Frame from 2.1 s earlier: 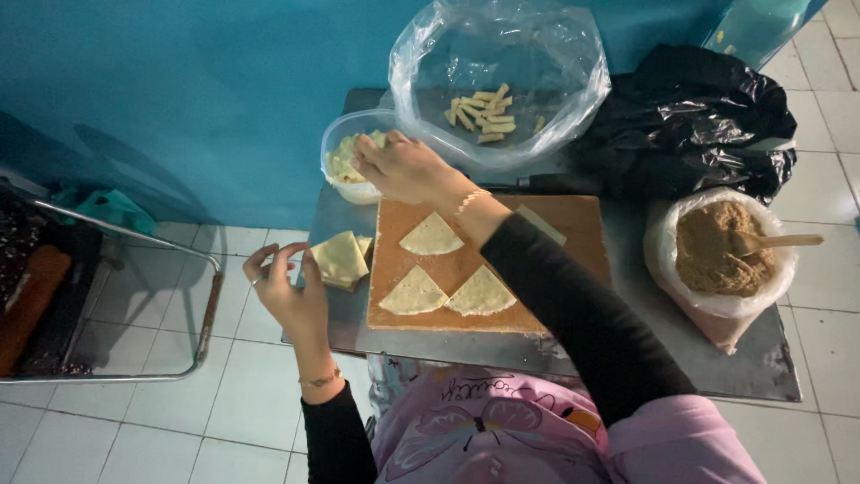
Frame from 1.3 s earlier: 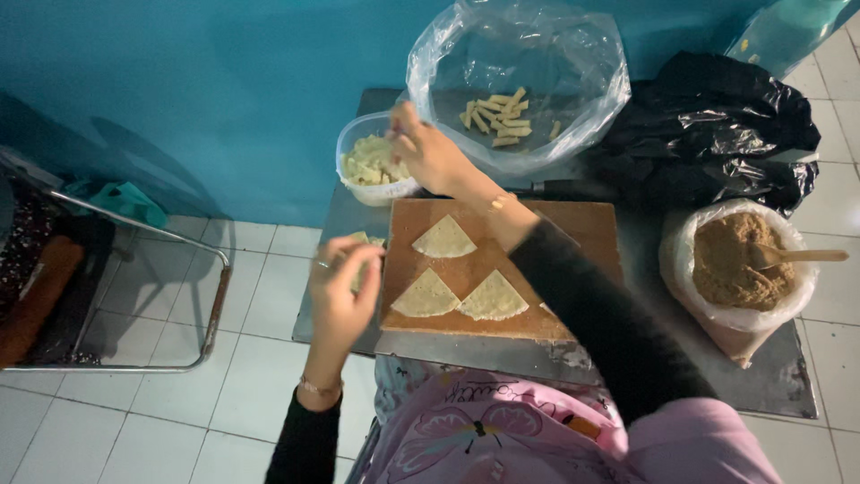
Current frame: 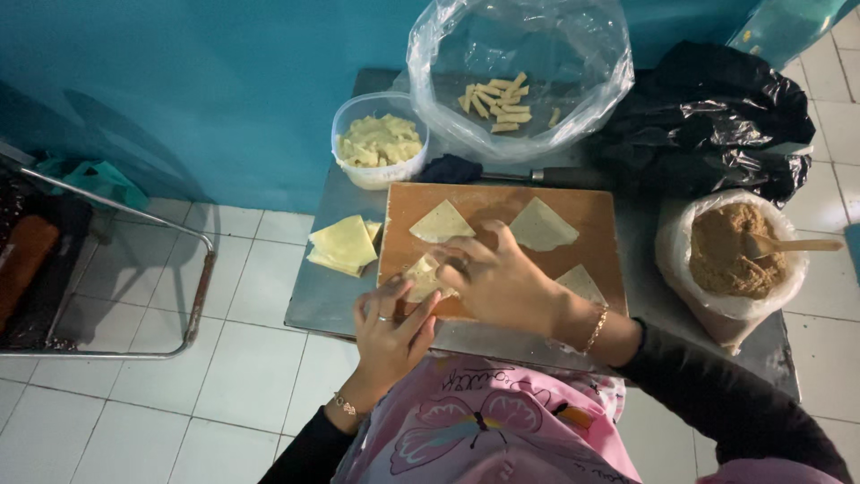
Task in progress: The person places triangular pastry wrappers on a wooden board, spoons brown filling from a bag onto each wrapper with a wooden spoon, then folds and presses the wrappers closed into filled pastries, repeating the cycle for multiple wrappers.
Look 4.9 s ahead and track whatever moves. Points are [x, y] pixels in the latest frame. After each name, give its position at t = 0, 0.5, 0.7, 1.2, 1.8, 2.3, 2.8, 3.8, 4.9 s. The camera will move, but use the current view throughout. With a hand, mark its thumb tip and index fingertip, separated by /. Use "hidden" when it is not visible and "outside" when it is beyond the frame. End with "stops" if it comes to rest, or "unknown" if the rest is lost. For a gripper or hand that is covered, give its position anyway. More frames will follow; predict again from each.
left hand: [431, 319]/[436, 295] [433, 321]/[428, 302] [432, 320]/[429, 301] [429, 321]/[434, 296] [495, 336]/[500, 304] [494, 330]/[499, 304] [492, 329]/[497, 305] [573, 351]/[575, 308] [566, 344]/[567, 310]
right hand: [458, 296]/[445, 268] [432, 332]/[439, 298] [433, 334]/[438, 295] [510, 271]/[494, 249] [520, 315]/[506, 281] [529, 311]/[512, 290] [522, 311]/[494, 297] [581, 341]/[590, 278] [592, 323]/[580, 308]

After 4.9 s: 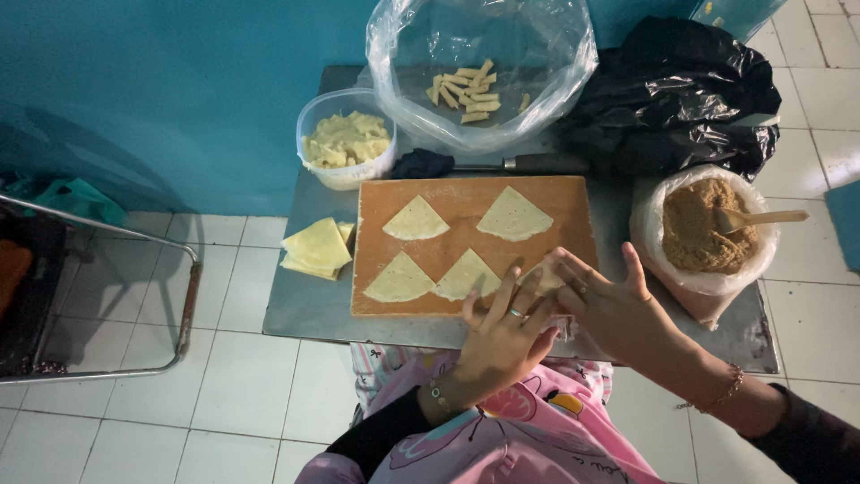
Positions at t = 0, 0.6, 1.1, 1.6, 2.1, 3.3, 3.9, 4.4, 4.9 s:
left hand: [552, 330]/[551, 296] [558, 328]/[555, 281] [535, 274]/[522, 231] [537, 276]/[525, 230] [536, 273]/[522, 227] [451, 254]/[442, 227] [448, 249]/[439, 222] [440, 249]/[442, 227] [435, 248]/[435, 230]
right hand: [578, 307]/[565, 293] [553, 220]/[531, 171] [549, 243]/[512, 187] [558, 227]/[517, 193] [545, 236]/[513, 216] [449, 231]/[429, 183] [454, 231]/[422, 201] [460, 228]/[439, 217] [413, 191]/[397, 149]

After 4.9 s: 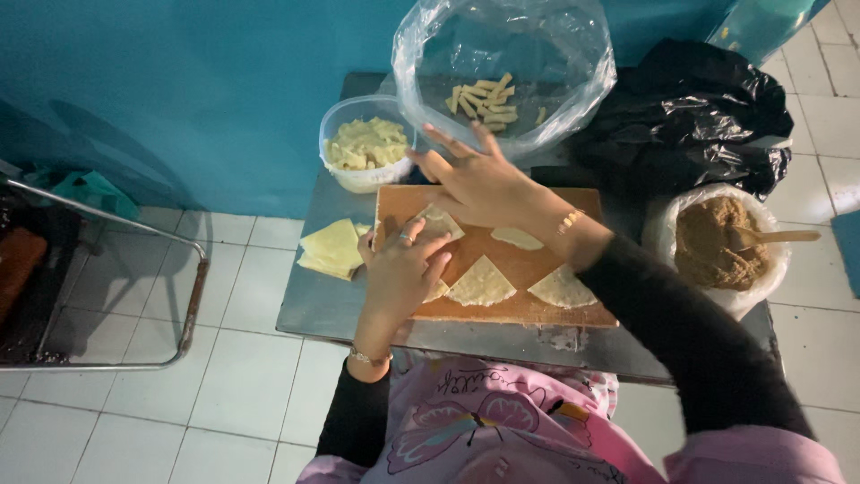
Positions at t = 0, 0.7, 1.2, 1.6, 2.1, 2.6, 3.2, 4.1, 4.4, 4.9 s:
wooden spoon: [769, 238] [769, 238] [769, 238] [769, 238] [788, 243] [817, 247] [521, 257] [517, 260] [503, 250] [441, 259]
left hand: [445, 255]/[446, 237] [438, 248]/[442, 228] [486, 446]/[414, 436] [470, 467]/outside [431, 440]/outside [382, 374]/[378, 468] [449, 294]/[474, 282] [449, 303]/[473, 289] [396, 305]/[432, 286] [374, 305]/[403, 288]
right hand: [427, 198]/[413, 156] [434, 195]/[424, 150] [441, 193]/[443, 184] [773, 237]/[818, 231] [837, 252]/[831, 256] outside [551, 245]/[550, 252] [545, 251]/[544, 253] [529, 242]/[527, 239] [459, 252]/[463, 251]

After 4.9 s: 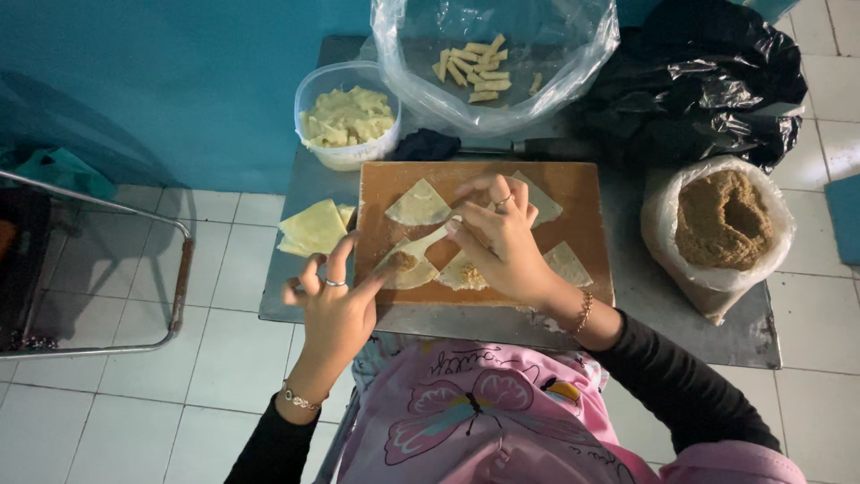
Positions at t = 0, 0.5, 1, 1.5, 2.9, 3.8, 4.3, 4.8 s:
wooden spoon: [431, 239] [431, 239] [469, 217] [612, 256] [799, 217] [768, 210] [778, 185] [602, 152]
left hand: [364, 286]/[393, 268] [369, 292]/[396, 267] [388, 280]/[393, 276] [530, 292]/[557, 271] [540, 287]/[553, 272] [507, 260]/[523, 245] [496, 242]/[511, 228] [501, 226]/[520, 199]
right hand: [451, 231]/[455, 229] [449, 234]/[453, 231] [503, 208]/[505, 197] [650, 254]/[642, 255] [817, 247]/[809, 246] [817, 225]/[801, 225] [846, 185]/[822, 190] [644, 129]/[637, 131]

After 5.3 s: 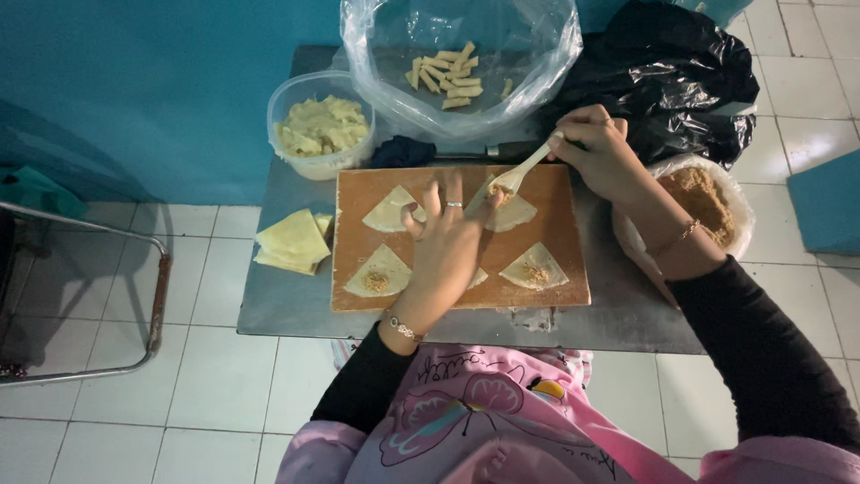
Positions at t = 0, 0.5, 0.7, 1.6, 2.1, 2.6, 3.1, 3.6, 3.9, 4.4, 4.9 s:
wooden spoon: [529, 163] [530, 162] [529, 160] [427, 171] [431, 172] [436, 167] [451, 156] [741, 184] [728, 201] [717, 200] [717, 200]
triangular pastry wrapper: [478, 277] [478, 277] [478, 277] [478, 277] [478, 277] [478, 277] [478, 277] [478, 277] [478, 277] [478, 277] [457, 270]
left hand: [476, 224]/[497, 191] [480, 225]/[494, 194] [459, 231]/[474, 205] [372, 247]/[396, 202] [372, 247]/[397, 206] [379, 245]/[401, 205] [383, 229]/[388, 217] [413, 242]/[402, 239] [433, 272]/[419, 271] [424, 283]/[416, 274] [434, 287]/[422, 270]
right hand: [552, 143]/[551, 152] [549, 145]/[547, 154] [556, 141]/[554, 152] [444, 158]/[442, 158] [449, 158]/[447, 159] [456, 153]/[456, 157] [480, 142]/[478, 147] [834, 189]/[815, 192] [762, 216]/[770, 215] [491, 281]/[500, 268] [477, 277]/[483, 273]

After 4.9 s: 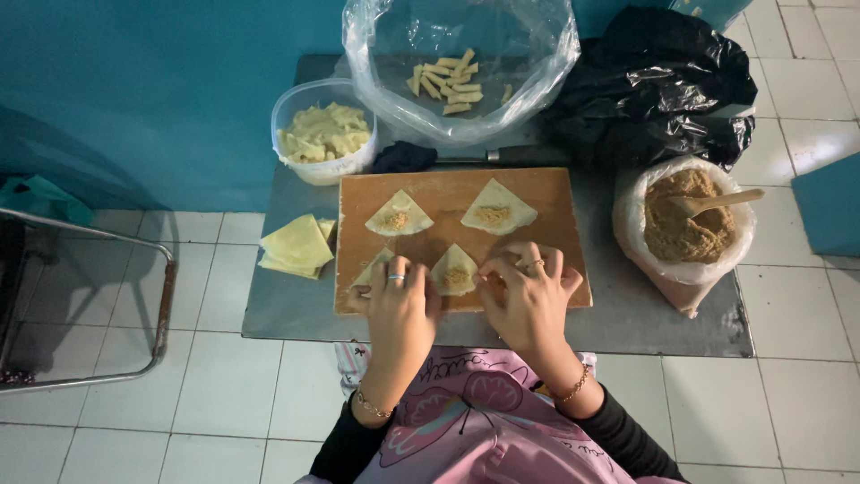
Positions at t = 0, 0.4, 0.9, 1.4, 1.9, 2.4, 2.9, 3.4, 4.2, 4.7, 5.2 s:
triangular pastry wrapper: [456, 272] [458, 269] [460, 270] [456, 269] [455, 264] [455, 263] [457, 263] [455, 258] [456, 254] [455, 247] [454, 239]
left hand: [436, 291]/[424, 274] [450, 285]/[446, 265] [461, 291]/[460, 252] [450, 296]/[458, 279] [452, 282]/[457, 275] [451, 274]/[449, 253] [452, 278]/[450, 263] [448, 277]/[443, 268] [440, 280]/[450, 263] [442, 277]/[447, 246] [450, 263]/[446, 229]
right hand: [479, 281]/[485, 277] [480, 282]/[483, 268] [483, 295]/[483, 253] [473, 303]/[474, 252] [474, 283]/[467, 262] [461, 279]/[468, 262] [473, 280]/[467, 265] [461, 277]/[461, 268] [469, 274]/[462, 265] [477, 288]/[463, 254] [473, 275]/[461, 236]

